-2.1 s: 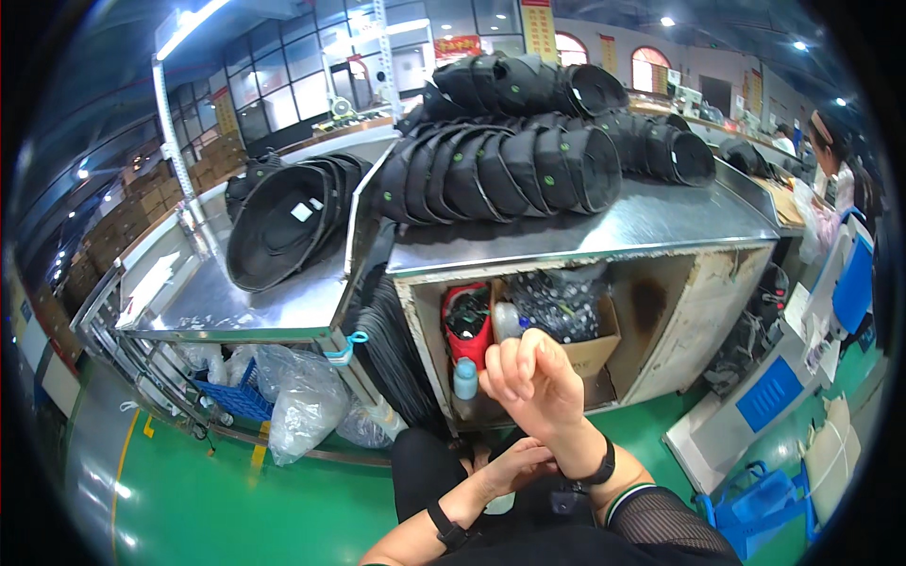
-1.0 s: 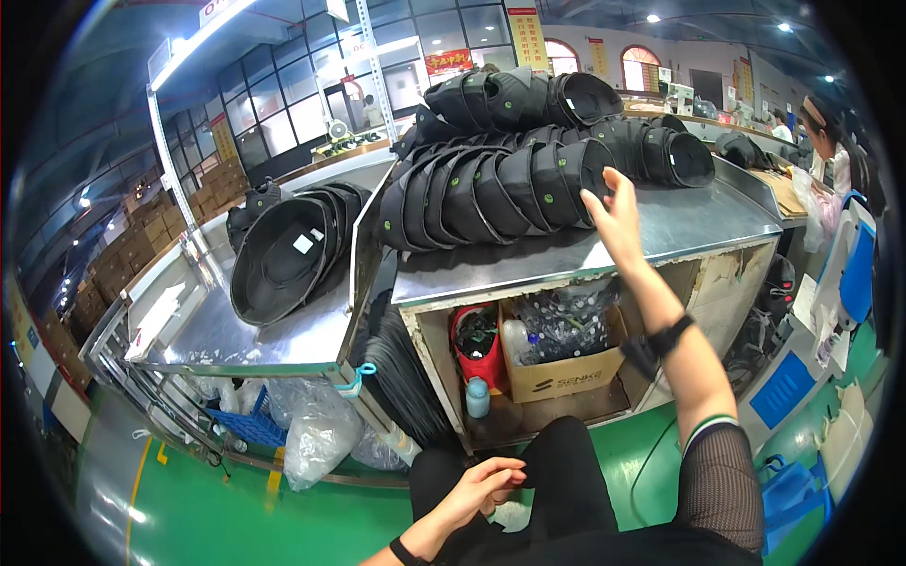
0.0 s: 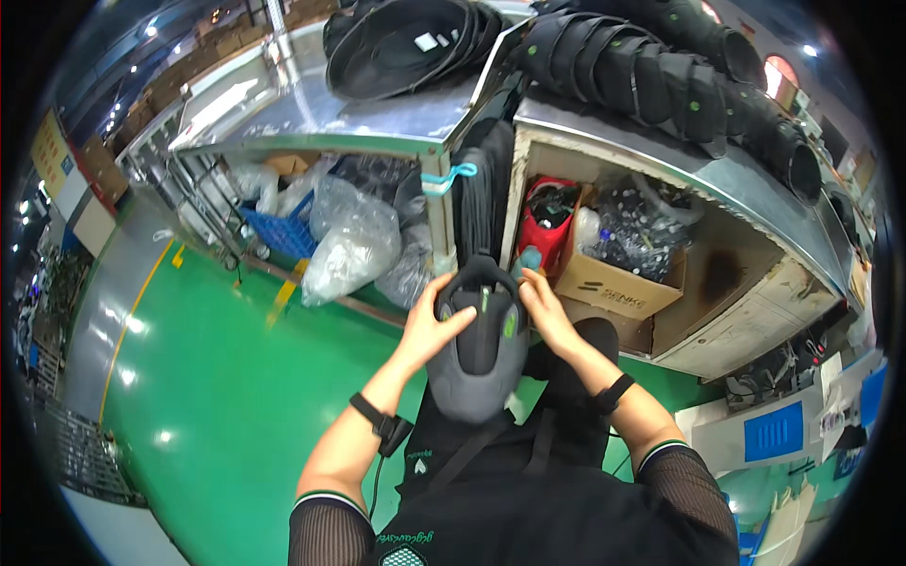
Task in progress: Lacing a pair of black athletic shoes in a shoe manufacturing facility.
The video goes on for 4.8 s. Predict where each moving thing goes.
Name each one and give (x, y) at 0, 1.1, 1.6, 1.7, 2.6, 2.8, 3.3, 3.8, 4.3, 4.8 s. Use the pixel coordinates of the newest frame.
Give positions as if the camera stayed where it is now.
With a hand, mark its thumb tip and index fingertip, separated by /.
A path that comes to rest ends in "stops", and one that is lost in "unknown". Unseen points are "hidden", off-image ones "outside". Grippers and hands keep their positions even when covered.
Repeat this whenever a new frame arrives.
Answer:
black and gray shoe upper: (477, 344) (450, 355) (450, 355) (450, 355) (461, 345) stops
gray shoelace: hidden (451, 330) (340, 465) (351, 472) (465, 437) (467, 445) (458, 439) (458, 444) (464, 437) (462, 437)
left hand: (474, 315)/(451, 279) (360, 258)/(398, 266) (252, 487)/(256, 483) (264, 501)/(266, 497) (454, 356)/(448, 354) (454, 371)/(445, 370) (439, 364)/(434, 365) (443, 364)/(440, 371) (437, 366)/(447, 351) (447, 340)/(445, 341)
right hand: (517, 293)/(522, 276) (546, 395)/(545, 410) (538, 314)/(530, 278) (298, 198)/(283, 141) (497, 360)/(490, 355) (492, 364)/(491, 370) (491, 363)/(495, 359) (488, 362)/(492, 359) (488, 369)/(485, 355) (480, 342)/(489, 340)

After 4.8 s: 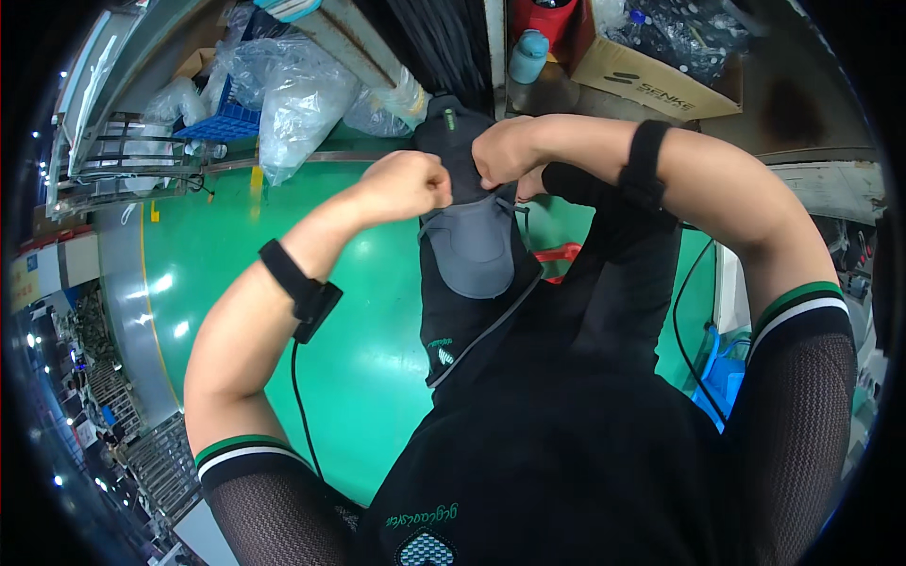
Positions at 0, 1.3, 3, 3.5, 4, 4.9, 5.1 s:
gray shoelace: (488, 331) (486, 335) (492, 324) (517, 514) (476, 201) (461, 216) (456, 226)
left hand: (440, 199)/(438, 199) (426, 232)/(418, 217) (484, 343)/(488, 307) (520, 312)/(512, 266) (305, 235)/(302, 216) (209, 302)/(211, 299) (198, 372)/(198, 369)
right hand: (489, 189)/(501, 180) (508, 185)/(508, 187) (466, 198)/(457, 196) unknown

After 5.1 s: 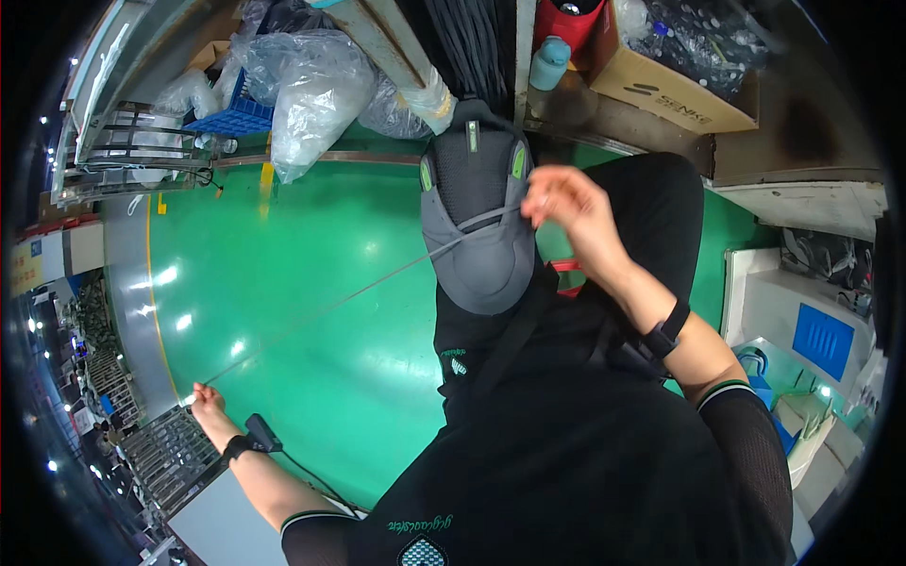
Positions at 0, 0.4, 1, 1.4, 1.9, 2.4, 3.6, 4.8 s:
black and gray shoe upper: (477, 212) (472, 216) (476, 216) (478, 214) (475, 215) (478, 193) (477, 213) (476, 218)
gray shoelace: (467, 235) (470, 229) (477, 224) (483, 223) (473, 226) (492, 225) (478, 217) (476, 222)
left hand: (199, 376)/(199, 372) (407, 239)/(402, 232) (438, 224)/(431, 204) (437, 219)/(445, 202) (457, 189)/(452, 190) (500, 245)/(470, 192) (431, 213)/(427, 220) (446, 200)/(440, 195)
right hand: (527, 198)/(521, 188) (516, 210)/(516, 216) (530, 213)/(527, 202) (522, 210)/(516, 197) (490, 218)/(496, 216) (531, 184)/(516, 199) (521, 194)/(531, 195) (507, 192)/(517, 186)

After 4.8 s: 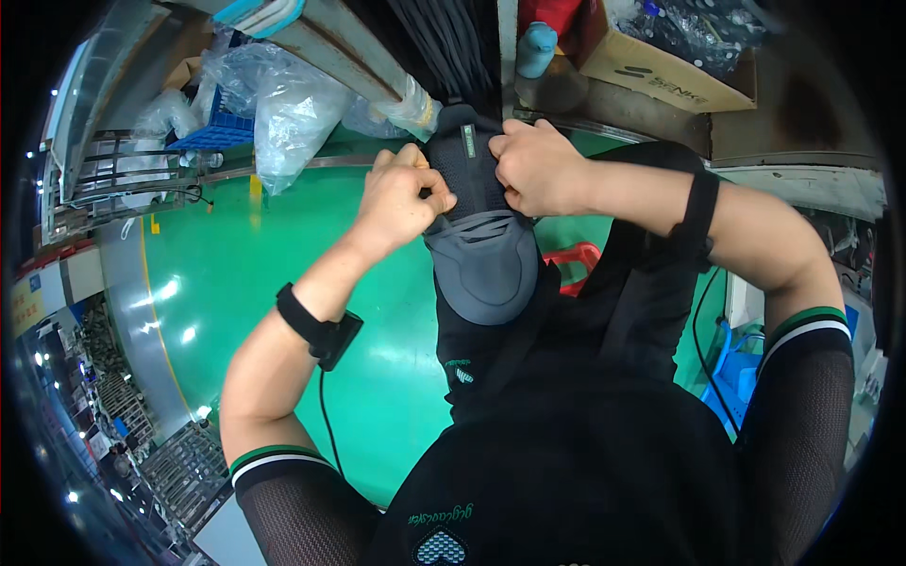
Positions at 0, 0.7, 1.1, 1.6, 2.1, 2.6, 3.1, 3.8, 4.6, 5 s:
gray shoelace: (478, 226) (513, 225) (495, 220) (502, 222) (488, 224) (481, 222) (487, 219) (482, 205) (487, 209) (480, 215)
left hand: (447, 206)/(440, 201) (475, 196)/(453, 174) (463, 187)/(463, 185) (466, 201)/(465, 182) (474, 166)/(468, 163) (454, 217)/(448, 213) (467, 201)/(455, 193) (245, 270)/(236, 280) (216, 267)/(218, 256) (345, 231)/(342, 219)
right hand: (509, 194)/(520, 186) (499, 304)/(502, 296) (514, 212)/(512, 213) (519, 187)/(517, 186) (510, 185)/(508, 176) (506, 184)/(496, 177) (488, 187)/(483, 171) (722, 137)/(720, 140) (509, 200)/(526, 205) (552, 147)/(540, 141)

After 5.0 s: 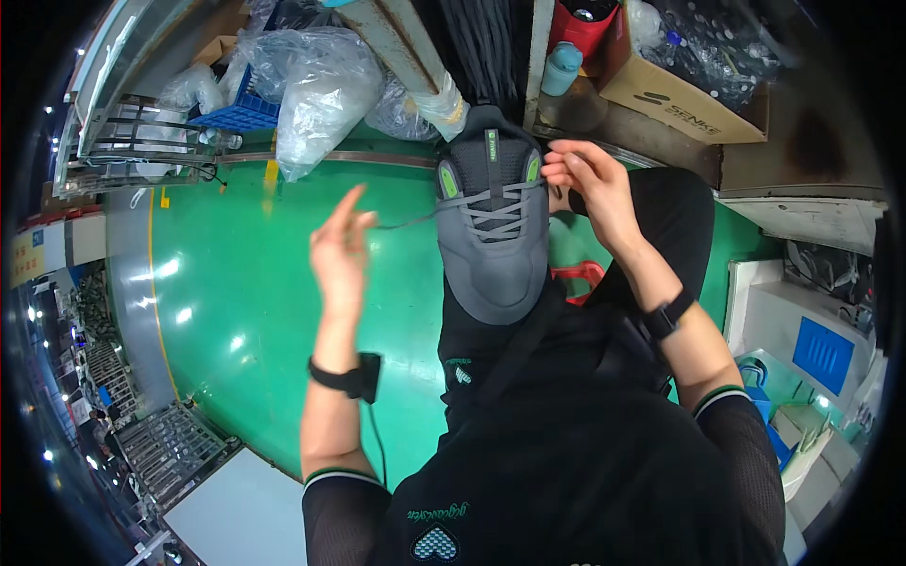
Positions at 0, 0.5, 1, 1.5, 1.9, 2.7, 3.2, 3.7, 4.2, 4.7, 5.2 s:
left hand: (361, 219)/(359, 207) (447, 191)/(442, 189) (447, 196)/(454, 171) (458, 201)/(449, 176) (467, 192)/(458, 189) (499, 164)/(492, 169) (454, 156)/(468, 160) (333, 203)/(340, 199) (437, 179)/(436, 179) (443, 186)/(440, 186) (450, 185)/(453, 163)
right hand: (569, 157)/(558, 151) (545, 179)/(547, 188) (541, 180)/(543, 176) (534, 184)/(542, 186) (548, 178)/(533, 155) (531, 178)/(531, 183) (472, 190)/(470, 211) (677, 144)/(667, 137) (547, 172)/(545, 165) (551, 173)/(537, 155) (522, 168)/(532, 175)

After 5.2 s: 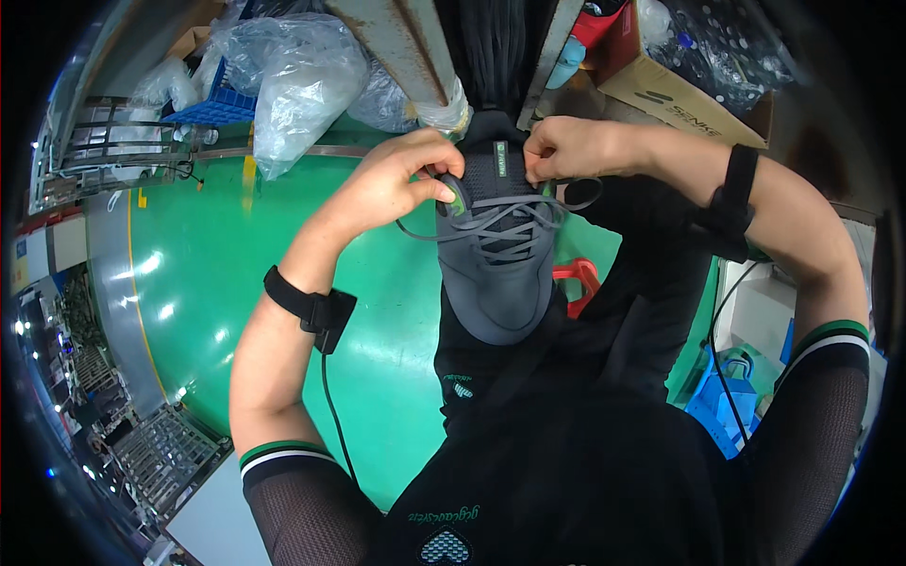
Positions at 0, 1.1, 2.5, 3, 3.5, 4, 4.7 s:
black and gray shoe upper: (497, 232) (519, 236) hidden hidden hidden hidden hidden
gray shoelace: (503, 226) (484, 243) hidden hidden hidden hidden hidden
black and gray shoe upper: hidden hidden hidden hidden hidden (496, 222) (493, 298)
left hand: (450, 199)/(454, 174) (444, 194)/(435, 168) unknown
right hand: (528, 180)/(537, 186) (465, 200)/(463, 189) (715, 186)/(685, 128) unknown

